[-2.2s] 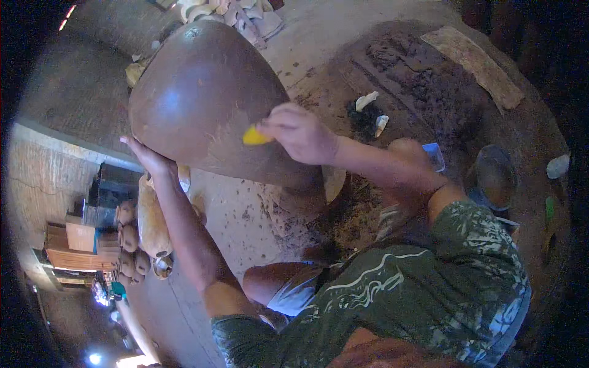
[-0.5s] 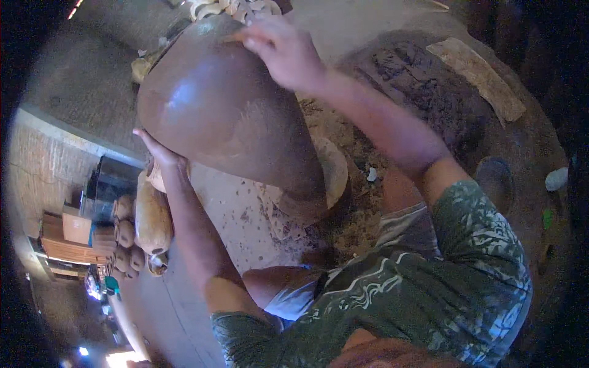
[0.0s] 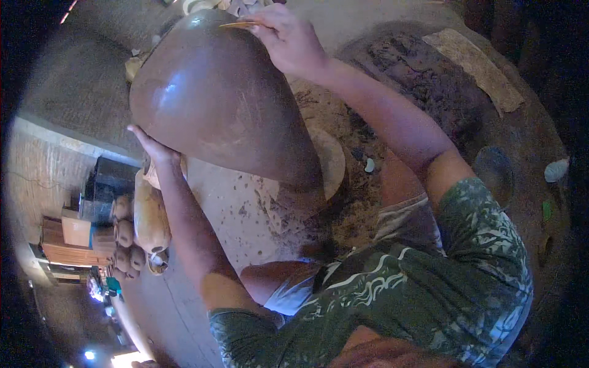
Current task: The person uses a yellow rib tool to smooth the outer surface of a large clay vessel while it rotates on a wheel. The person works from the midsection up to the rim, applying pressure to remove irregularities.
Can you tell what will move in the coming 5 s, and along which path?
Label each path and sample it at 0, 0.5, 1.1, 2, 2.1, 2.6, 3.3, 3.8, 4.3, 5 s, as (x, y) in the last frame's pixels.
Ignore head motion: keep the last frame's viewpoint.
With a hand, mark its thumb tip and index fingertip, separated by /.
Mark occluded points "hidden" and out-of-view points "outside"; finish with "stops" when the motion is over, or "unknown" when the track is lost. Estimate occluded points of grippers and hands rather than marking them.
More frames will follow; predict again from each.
large brown clay vessel: (221, 103) (220, 103) (219, 105) (232, 146) (238, 140) (227, 113) (217, 111) (216, 102) stops
yellow rib tool: (239, 25) (243, 49) (227, 57) (316, 192) (320, 191) (334, 147) (244, 66) (247, 58) (243, 67) (250, 56)
round pottery wheel: (315, 177) (315, 174) (314, 178) (303, 175) (307, 171) (320, 171) (323, 178) (324, 181) (326, 182) (324, 175)
left hand: (126, 130)/(148, 106) (126, 135)/(146, 109) (128, 137)/(149, 108) (124, 141)/(143, 107) (125, 134)/(146, 99) (127, 134)/(145, 104) (124, 146)/(141, 120) (124, 134)/(143, 110) (124, 129)/(142, 105) (123, 135)/(140, 111)
right hand: (254, 34)/(244, 27) (265, 51)/(251, 45) (252, 63)/(234, 56) (325, 199)/(321, 194) (323, 201)/(320, 196) (330, 144)/(328, 143) (258, 72)/(254, 61) (254, 64)/(253, 60) (242, 77)/(243, 73) (246, 44)/(248, 46)

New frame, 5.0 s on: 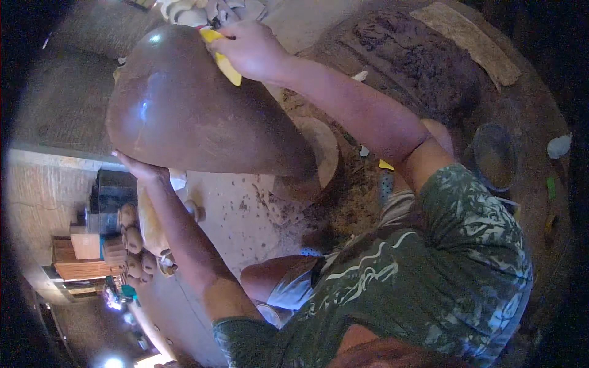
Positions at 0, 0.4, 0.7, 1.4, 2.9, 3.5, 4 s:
yellow rib tool: (221, 57) (278, 88) (241, 46) (213, 66) (238, 79) (228, 85) (302, 65)
right hand: (214, 46)/(218, 47) (270, 74)/(270, 77) (242, 39)/(240, 40) (215, 59)/(217, 54) (234, 75)/(240, 76) (244, 86)/(236, 78) (303, 70)/(298, 70)

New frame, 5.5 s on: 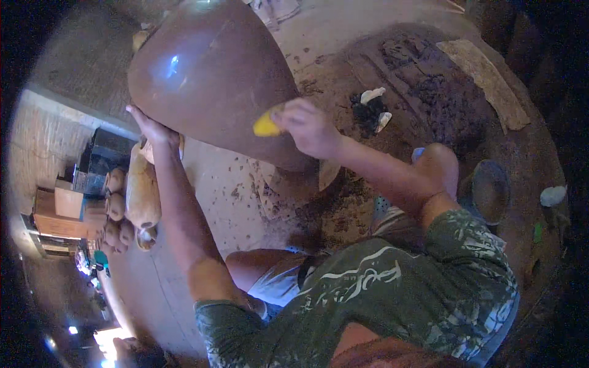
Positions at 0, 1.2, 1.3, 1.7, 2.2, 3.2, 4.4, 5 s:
yellow rib tool: (268, 124) (276, 147) (278, 118) (248, 82) (228, 34) (278, 83) (314, 97) (309, 86)
left hand: (127, 110)/(147, 86) (132, 112)/(152, 91) (126, 112)/(147, 89) (129, 112)/(149, 89) (145, 106)/(159, 91) (134, 114)/(157, 91) (129, 124)/(148, 101) (127, 119)/(145, 96)
right hand: (287, 119)/(275, 113) (293, 131)/(283, 130) (297, 114)/(287, 111) (268, 87)/(257, 81) (253, 40)/(243, 29) (295, 86)/(288, 77) (303, 74)/(304, 76) (306, 79)/(305, 80)

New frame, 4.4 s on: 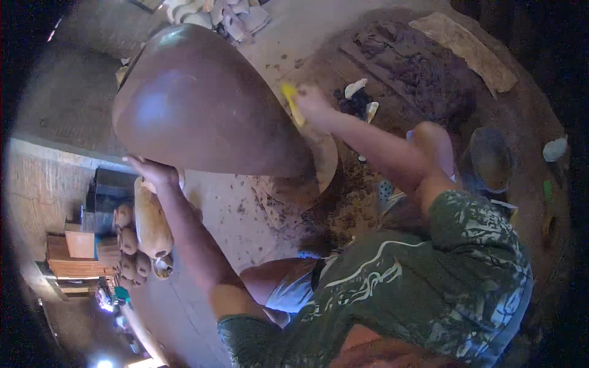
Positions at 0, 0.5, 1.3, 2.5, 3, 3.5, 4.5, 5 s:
large brown clay vessel: (202, 109) (204, 109) (202, 109) (197, 115) (200, 114) (211, 100) (206, 104) (204, 107)
yellow rib tool: (293, 103) (286, 94) (267, 95) (241, 91) (257, 100) (288, 108) (298, 114) (217, 18)
left hand: (125, 162)/(138, 137) (121, 158)/(135, 133) (116, 155)/(131, 128) (115, 156)/(127, 128) (116, 154)/(130, 126) (118, 150)/(133, 124) (114, 148)/(128, 125) (118, 146)/(133, 120)
right hand: (277, 84)/(279, 85) (281, 88)/(281, 88) (261, 90)/(261, 89) (243, 84)/(244, 83) (255, 93)/(256, 90) (276, 102)/(276, 103) (288, 100)/(289, 102) (232, 19)/(224, 17)

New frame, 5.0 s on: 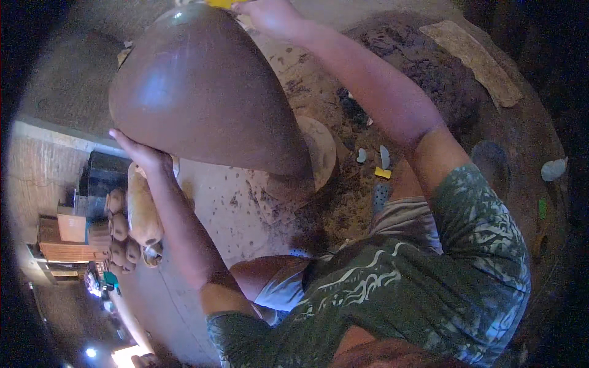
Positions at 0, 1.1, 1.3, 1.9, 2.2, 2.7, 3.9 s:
yellow rib tool: (224, 4) (259, 150) (278, 61) (261, 33) (264, 117) (242, 62) (223, 81)
round pottery wheel: (307, 167) (306, 180) (305, 170) (308, 168) (302, 178) stops
left hand: (111, 134)/(128, 107) (120, 144)/(135, 117) (120, 149)/(134, 120) (124, 145)/(136, 115) (123, 153)/(138, 122) (124, 154)/(141, 120) (123, 144)/(139, 114)
right hand: (241, 6)/(232, 4) (278, 138)/(265, 135) (282, 69)/(277, 62) (266, 37)/(263, 30) (281, 113)/(273, 105) (257, 69)/(252, 59) (245, 83)/(231, 77)

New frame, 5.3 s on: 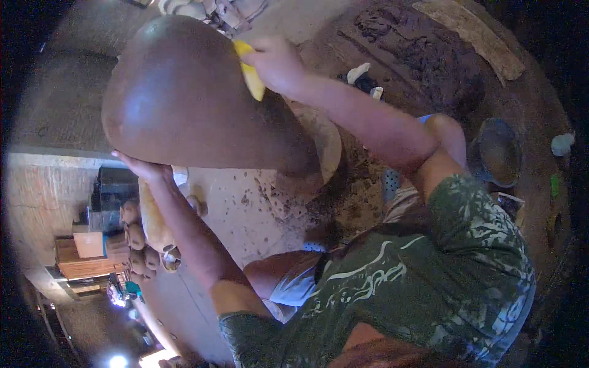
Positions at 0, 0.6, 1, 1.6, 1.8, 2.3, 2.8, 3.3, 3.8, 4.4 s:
large brown clay vessel: (198, 101) (194, 104) (203, 94) (210, 87) (196, 104) (201, 102) (202, 98) (199, 95) (195, 102) (197, 101)
yellow rib tool: (249, 69) (240, 82) (297, 104) (310, 104) (246, 78) (281, 101) (297, 112) (300, 94) (232, 23) (270, 121)
right hand: (241, 59)/(243, 58) (242, 70)/(243, 67) (290, 84)/(290, 87) (298, 89)/(295, 91) (242, 73)/(244, 71) (278, 95)/(279, 92) (292, 99)/(290, 97) (292, 93)/(289, 91) (222, 16)/(214, 14) (280, 113)/(271, 109)

